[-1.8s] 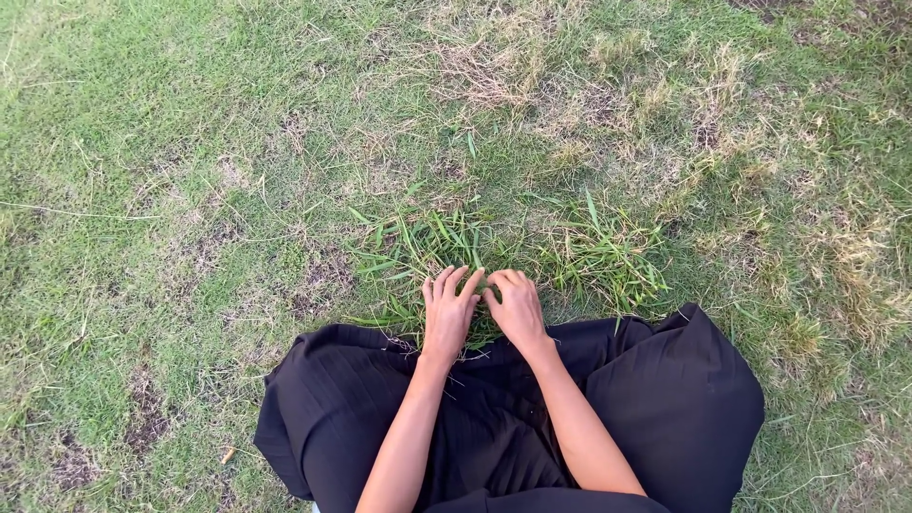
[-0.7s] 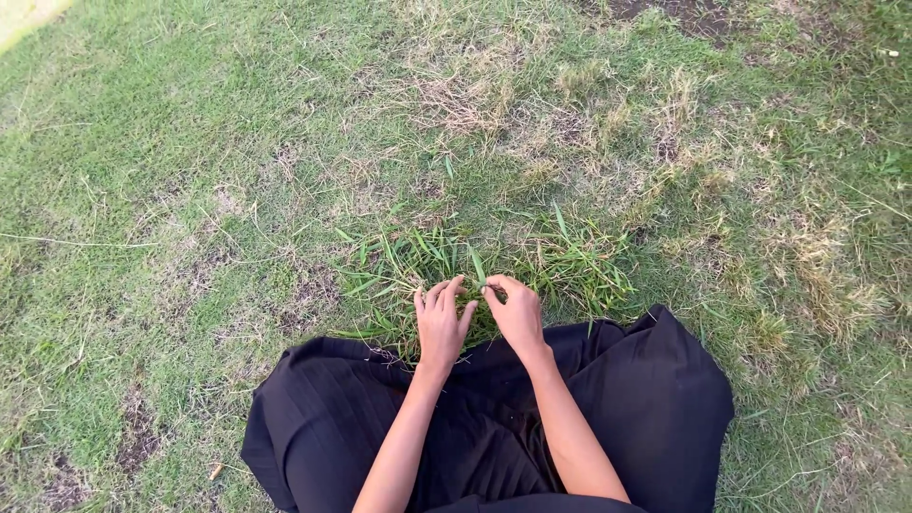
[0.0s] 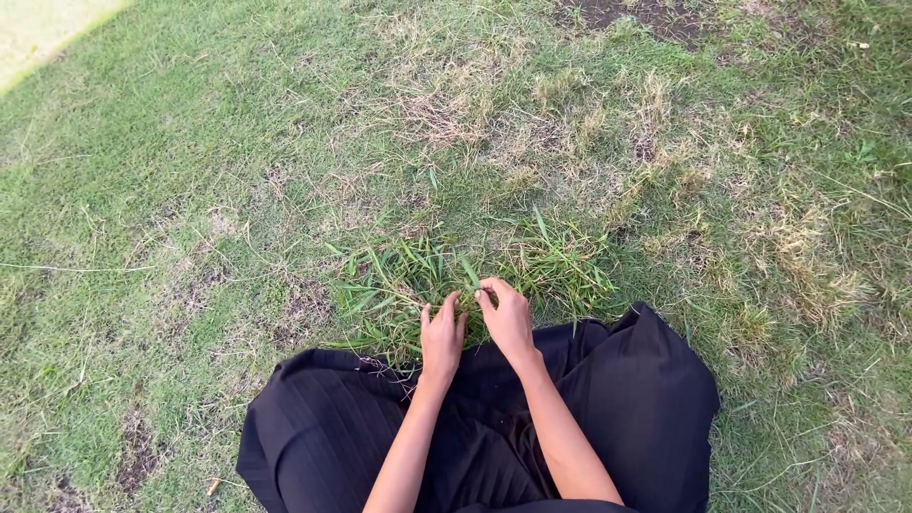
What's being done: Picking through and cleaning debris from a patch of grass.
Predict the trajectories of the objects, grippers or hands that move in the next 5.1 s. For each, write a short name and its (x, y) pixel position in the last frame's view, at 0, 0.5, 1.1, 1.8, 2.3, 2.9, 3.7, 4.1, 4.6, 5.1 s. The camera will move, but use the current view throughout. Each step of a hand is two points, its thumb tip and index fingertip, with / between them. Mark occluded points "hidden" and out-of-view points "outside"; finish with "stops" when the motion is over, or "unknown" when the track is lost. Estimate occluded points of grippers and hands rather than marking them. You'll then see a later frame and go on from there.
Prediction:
broad green grass blade: (472, 275) (470, 275) (499, 267) (540, 258) (582, 250) (598, 253) (593, 253) hidden hidden hidden
left hand: (464, 312)/(456, 292) (467, 314)/(460, 295) (475, 316)/(467, 289) (503, 286)/(495, 261) (542, 272)/(541, 251) (559, 278)/(559, 259) (543, 271)/(545, 247) (524, 277)/(525, 255) (469, 288)/(465, 266) (425, 303)/(420, 282)
right hand: (478, 291)/(481, 284) (478, 292)/(482, 285) (498, 280)/(501, 274) (537, 274)/(542, 269) (579, 269)/(585, 264) (600, 273)/(605, 265) (578, 271)/(582, 256) (560, 273)/(562, 260) (499, 284)/(498, 269) (449, 300)/(446, 284)

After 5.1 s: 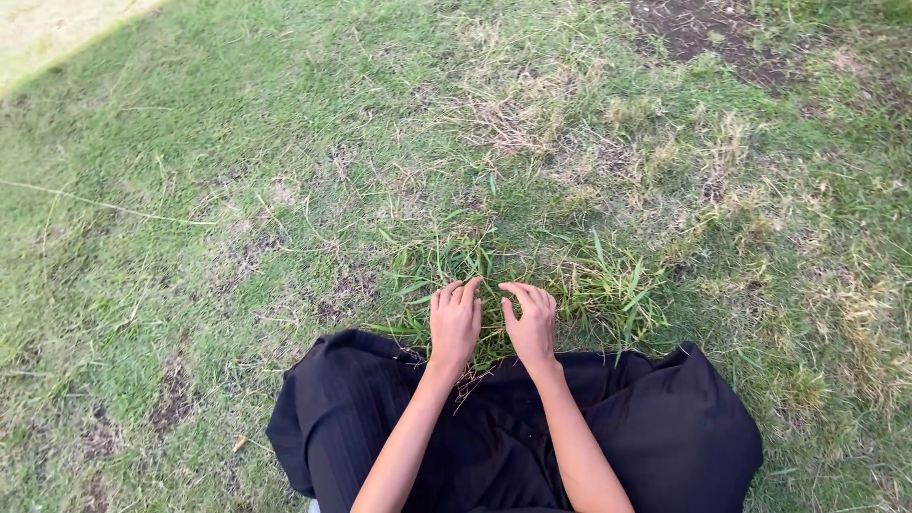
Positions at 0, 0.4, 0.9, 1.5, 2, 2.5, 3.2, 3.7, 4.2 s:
long pale grass stem: hidden hidden hidden (485, 325) (489, 319) (476, 291) (469, 275) stops
left hand: (479, 300)/(477, 279) (462, 314)/(459, 290) (464, 353)/(465, 305) (467, 334)/(463, 307) (476, 330)/(469, 310) (464, 308)/(442, 282) (468, 327)/(458, 306) (463, 330)/(457, 321) (467, 323)/(464, 314)
right hand: (503, 301)/(503, 285) (474, 314)/(481, 288) (490, 355)/(492, 316) (504, 328)/(503, 317) (508, 319)/(509, 309) (508, 308)/(510, 298) (501, 309)/(505, 296) (500, 311)/(501, 301) (477, 329)/(482, 319)

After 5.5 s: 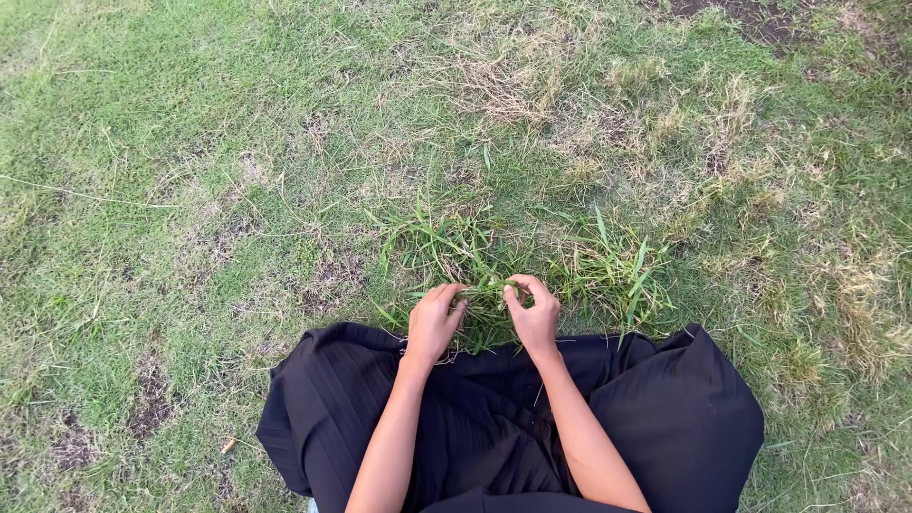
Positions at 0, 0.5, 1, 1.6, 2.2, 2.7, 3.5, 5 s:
leafy green grass sprig: (486, 288) (480, 287) (474, 286) (483, 288) (475, 283) (475, 283) (472, 271) (487, 288)
left hand: (465, 303)/(463, 290) (451, 297)/(452, 282) (432, 299)/(429, 281) (472, 303)/(467, 282) (449, 284)/(451, 281) (443, 281)/(445, 278) (433, 277)/(431, 275) (469, 301)/(477, 282)

